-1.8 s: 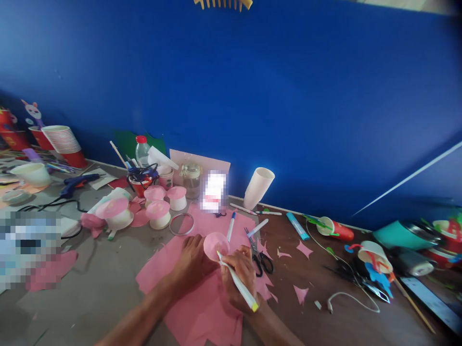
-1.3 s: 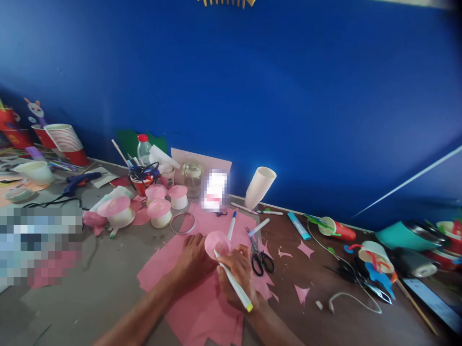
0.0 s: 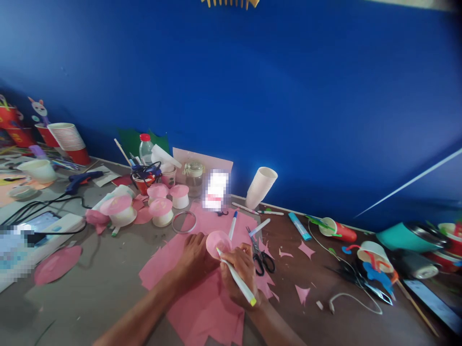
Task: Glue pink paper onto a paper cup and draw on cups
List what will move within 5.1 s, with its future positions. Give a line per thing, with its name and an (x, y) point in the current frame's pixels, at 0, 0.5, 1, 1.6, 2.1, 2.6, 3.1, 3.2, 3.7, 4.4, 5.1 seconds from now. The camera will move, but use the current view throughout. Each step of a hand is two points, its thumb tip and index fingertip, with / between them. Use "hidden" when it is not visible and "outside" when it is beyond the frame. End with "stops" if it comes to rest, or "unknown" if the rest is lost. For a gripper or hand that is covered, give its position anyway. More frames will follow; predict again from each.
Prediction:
white marker with yellow end: (238, 279) (248, 277) (246, 276) (248, 275) (245, 279) (243, 283) (244, 281) (243, 282) (240, 282) (238, 282) (248, 254)
paper cup with pink cone top: (218, 244) (218, 245) (218, 244) (217, 245) (217, 244) (218, 244) (218, 244) (218, 244) (218, 245) (218, 245) (219, 254)
left hand: (211, 254)/(211, 252) (213, 257)/(212, 250) (213, 255)/(212, 251) (212, 257)/(212, 250) (213, 255)/(212, 251) (212, 254)/(211, 250) (212, 254)/(211, 251) (212, 254)/(210, 251) (210, 254)/(210, 252) (211, 253)/(211, 253) (213, 269)/(218, 252)
right hand: (225, 262)/(220, 262) (234, 258)/(229, 259) (233, 258)/(228, 260) (236, 256)/(230, 258) (232, 260)/(226, 263) (230, 264)/(223, 264) (232, 261)/(226, 264) (231, 262)/(225, 264) (227, 263)/(222, 263) (224, 263)/(219, 262) (241, 246)/(240, 228)

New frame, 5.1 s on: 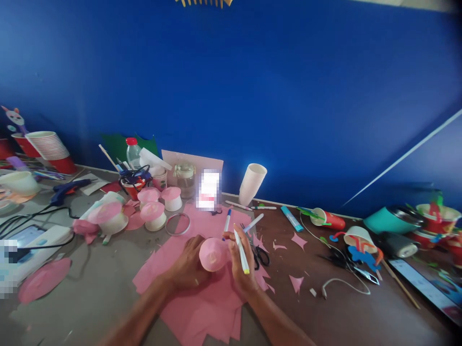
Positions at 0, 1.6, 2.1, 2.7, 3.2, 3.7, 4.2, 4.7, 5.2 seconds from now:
white marker with yellow end: (241, 252) hidden (236, 268) (235, 267) (235, 268) (236, 271) stops
paper cup with pink cone top: (214, 255) (213, 244) stops
left hand: (209, 269)/(213, 252) (208, 254)/(204, 254) stops

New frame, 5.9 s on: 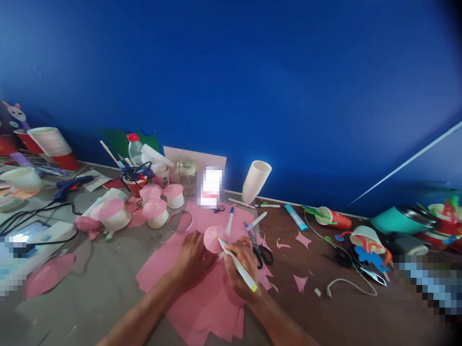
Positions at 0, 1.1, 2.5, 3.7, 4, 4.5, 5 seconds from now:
right hand: (229, 253)/(224, 251) (228, 256)/(223, 259) (223, 260)/(217, 260) (224, 259)/(219, 260) (223, 260)/(218, 260) (225, 259)/(220, 262) (232, 254)/(227, 257)

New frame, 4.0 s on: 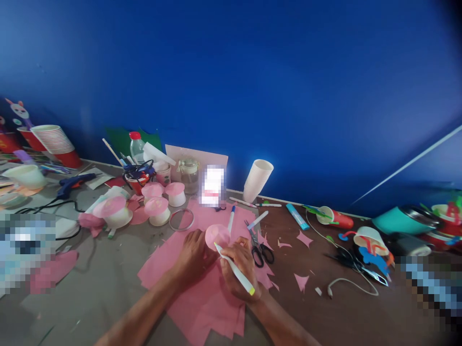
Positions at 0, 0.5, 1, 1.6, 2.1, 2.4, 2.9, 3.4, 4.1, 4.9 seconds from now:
white marker with yellow end: (236, 270) (238, 272) (245, 267) (240, 273) (246, 266) (242, 270) (254, 253) (248, 247) (256, 251) (246, 267)
left hand: (210, 248)/(209, 250) (211, 248)/(209, 250) (213, 248)/(209, 248) (210, 247)/(208, 249) (213, 249)/(209, 247) (211, 249)/(209, 249) (212, 250)/(210, 249) (209, 251)/(216, 233) (216, 254)/(214, 248) (215, 253)/(215, 248)
right hand: (224, 258)/(220, 258) (226, 258)/(221, 260) (233, 252)/(229, 255) (229, 257)/(224, 260) (235, 251)/(230, 255) (231, 256)/(226, 259) (246, 239)/(241, 227) (236, 238)/(236, 226) (247, 239)/(242, 227) (237, 254)/(228, 255)

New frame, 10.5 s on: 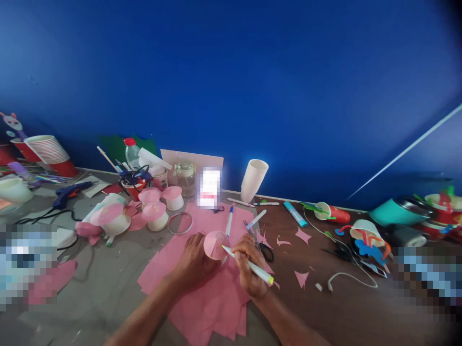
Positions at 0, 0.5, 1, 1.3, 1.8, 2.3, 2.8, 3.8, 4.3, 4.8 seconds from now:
white marker with yellow end: (249, 265) (246, 269) (250, 264) (251, 264) (251, 261) (248, 263) (245, 267) (245, 266) (241, 273) (237, 273)
right hand: (239, 250)/(233, 259) (234, 255)/(230, 263) (237, 251)/(235, 261) (239, 250)/(235, 260) (240, 247)/(235, 257) (237, 250)/(232, 258) (233, 252)/(230, 259) (235, 251)/(230, 257) (231, 256)/(226, 263) (226, 257)/(221, 264)

